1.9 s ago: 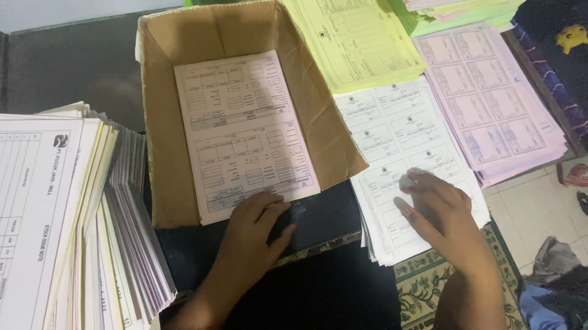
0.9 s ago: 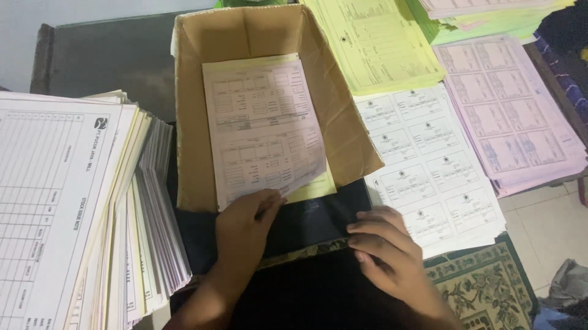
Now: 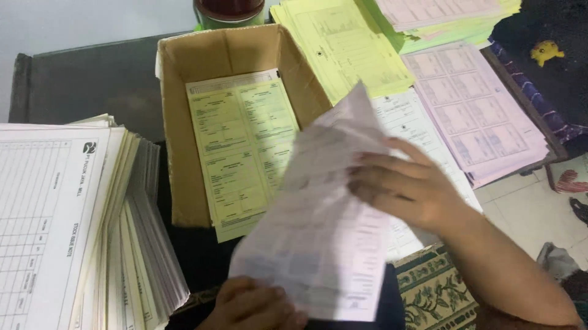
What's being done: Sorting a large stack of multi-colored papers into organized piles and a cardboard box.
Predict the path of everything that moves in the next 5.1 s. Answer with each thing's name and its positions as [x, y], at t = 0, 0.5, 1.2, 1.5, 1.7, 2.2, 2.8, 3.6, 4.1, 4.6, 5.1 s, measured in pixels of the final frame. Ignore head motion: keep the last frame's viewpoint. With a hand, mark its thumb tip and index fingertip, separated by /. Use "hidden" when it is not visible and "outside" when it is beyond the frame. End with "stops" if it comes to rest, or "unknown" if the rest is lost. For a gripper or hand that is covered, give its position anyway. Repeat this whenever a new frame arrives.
pink two-section form sheet: [322, 211] [514, 119] [477, 83] [479, 91] [479, 90] [473, 99] [474, 105] stops
yellow four-panel form sheet: [246, 154] [246, 154] [246, 154] [246, 154] [246, 154] [246, 154] [246, 154] [258, 171] [327, 127] [358, 52] [340, 44]
left hand: [300, 310]/[297, 315] [284, 237]/[285, 232] [289, 232]/[290, 218] [291, 232]/[291, 219] [291, 232]/[292, 220] [287, 227]/[287, 209] [275, 222]/[278, 202] [278, 255]/[281, 236] [280, 259]/[273, 230] [274, 233]/[271, 212] [272, 227]/[268, 207]
right hand: [355, 196]/[353, 190] [578, 89]/[570, 80] [455, 113]/[451, 99] [442, 111]/[447, 108] [432, 112]/[443, 100] [459, 131]/[460, 120] [468, 140]/[465, 122] [317, 242]/[305, 220] [380, 190]/[381, 192] [418, 85]/[414, 71] [396, 84]/[394, 75]

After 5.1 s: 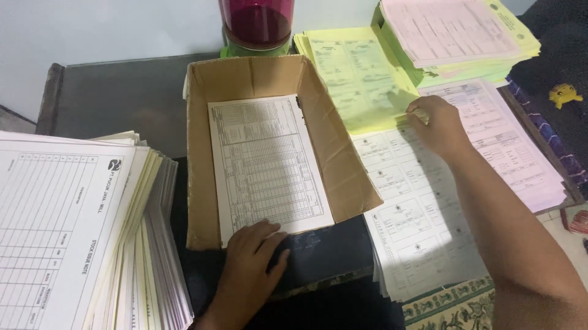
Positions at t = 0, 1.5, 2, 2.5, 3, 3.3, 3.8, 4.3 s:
white table form sheet: [268, 165] [269, 171] [306, 210] [359, 247] [408, 225] [431, 214] [424, 206] [421, 210]
left hand: [286, 258]/[284, 236] [271, 249]/[268, 240] [330, 310]/[329, 306] [342, 326]/[343, 319] [298, 270]/[297, 252] [293, 265]/[288, 241] [293, 265]/[288, 243] [285, 258]/[286, 238]
right hand: [414, 120]/[412, 112] [508, 284]/[475, 244] [371, 300]/[378, 303] [415, 290]/[415, 296] unknown

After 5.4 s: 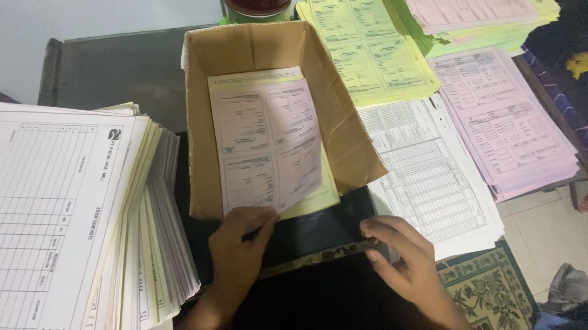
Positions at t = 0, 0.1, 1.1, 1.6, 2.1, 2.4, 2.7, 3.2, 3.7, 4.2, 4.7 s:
pink four-panel form sheet: [269, 149] [273, 154] [403, 186] [523, 94] [504, 97] [507, 100] [513, 110] [515, 112] [511, 112] [497, 117] [497, 117]
yellow four-panel form sheet: [317, 197] [317, 197] [317, 197] [317, 197] [317, 197] [317, 197] [317, 197] [317, 197] [317, 197] [271, 146] [263, 159]
left hand: [273, 222]/[268, 215] [282, 232]/[284, 219] [305, 273]/[301, 278] [304, 237]/[307, 224] [305, 240]/[307, 224] [306, 240]/[309, 225] [305, 242]/[309, 225] [304, 242]/[306, 228] [302, 236]/[303, 217] [279, 224]/[285, 205] [287, 243]/[292, 225]
right hand: [367, 251]/[364, 230] [370, 242]/[367, 218] [450, 171]/[450, 167] [564, 135]/[562, 113] [511, 130]/[513, 113] [513, 139]/[506, 124] [512, 142]/[507, 129] [478, 137]/[475, 122] [482, 148]/[479, 136] [448, 207]/[442, 186] [319, 248]/[299, 221]

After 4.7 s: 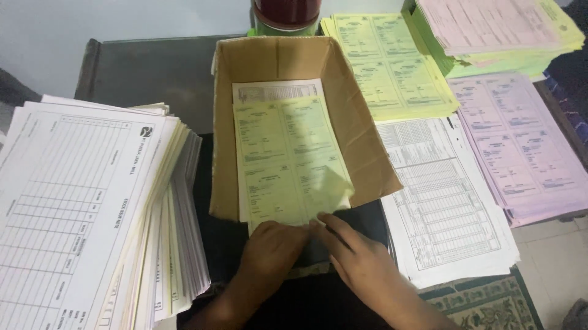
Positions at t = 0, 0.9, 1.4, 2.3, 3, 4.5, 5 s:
yellow four-panel form sheet: [290, 163] [367, 77] [395, 59] [398, 65] stops
white table form sheet: [277, 91] [277, 91] [277, 91] [277, 91] [277, 91] [300, 173] [342, 210]
left hand: [306, 247]/[313, 230] [319, 244]/[302, 200] [315, 236]/[306, 204] [315, 238]/[307, 208] [297, 229]/[301, 207] [305, 256]/[303, 246] [315, 301]/[305, 249]
right hand: [336, 255]/[319, 226] [457, 130]/[454, 118] [443, 111]/[442, 106] [407, 135]/[402, 121] [445, 190]/[431, 186] [322, 253]/[310, 232] [376, 266]/[382, 267]

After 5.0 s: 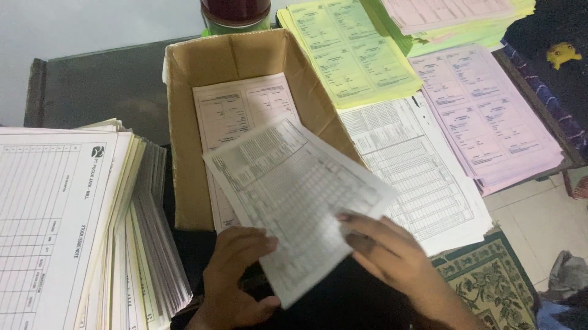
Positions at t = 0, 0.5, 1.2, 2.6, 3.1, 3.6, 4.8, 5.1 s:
white table form sheet: [299, 202] [428, 157] [413, 166] [408, 169] stops
pink four-panel form sheet: [241, 115] [241, 115] [241, 115] [256, 168] [291, 192] [431, 91] [481, 96] [481, 96]
left hand: [289, 296]/[274, 245] [275, 233]/[275, 213] [282, 234]/[280, 213] [270, 242]/[268, 239] [282, 284]/[280, 282] [274, 244]/[267, 236] [281, 234]/[277, 217] [279, 233]/[275, 217]
right hand: [349, 249]/[355, 249] [504, 211]/[536, 210] [460, 221]/[467, 210] [322, 214]/[305, 182] [334, 181]/[314, 168] [492, 71]/[483, 71] [461, 129]/[468, 108] [467, 124]/[474, 103]

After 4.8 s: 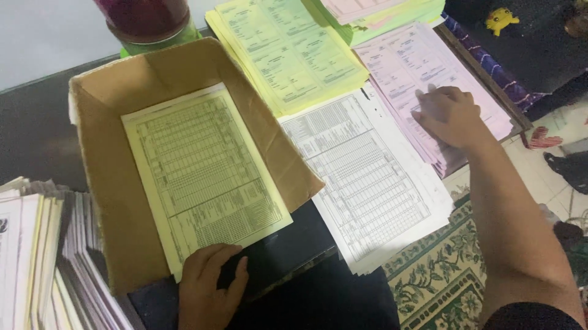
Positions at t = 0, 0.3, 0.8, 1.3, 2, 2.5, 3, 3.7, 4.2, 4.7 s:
pink four-panel form sheet: [430, 87] [431, 87] [430, 93] [433, 94] [405, 125] stops
yellow table form sheet: [206, 176] [206, 176] [206, 176] [206, 176] [216, 180] [209, 183] [217, 185] [295, 40] [302, 50] [291, 45]
left hand: [244, 266]/[236, 249] [243, 264]/[235, 248] [244, 264]/[237, 249] [242, 262]/[233, 245] [234, 262]/[229, 242] [231, 270]/[225, 251] [252, 278]/[237, 261] [258, 262]/[225, 226] [245, 258]/[230, 236] [247, 263]/[239, 247]
right hand: [418, 120]/[423, 97] [423, 115]/[428, 91] [478, 85]/[483, 74] [478, 100]/[494, 85] [346, 261]/[336, 250] [280, 256]/[269, 235] [275, 259]/[253, 244] [381, 98]/[374, 89] [343, 94]/[334, 86] [335, 91]/[329, 80]

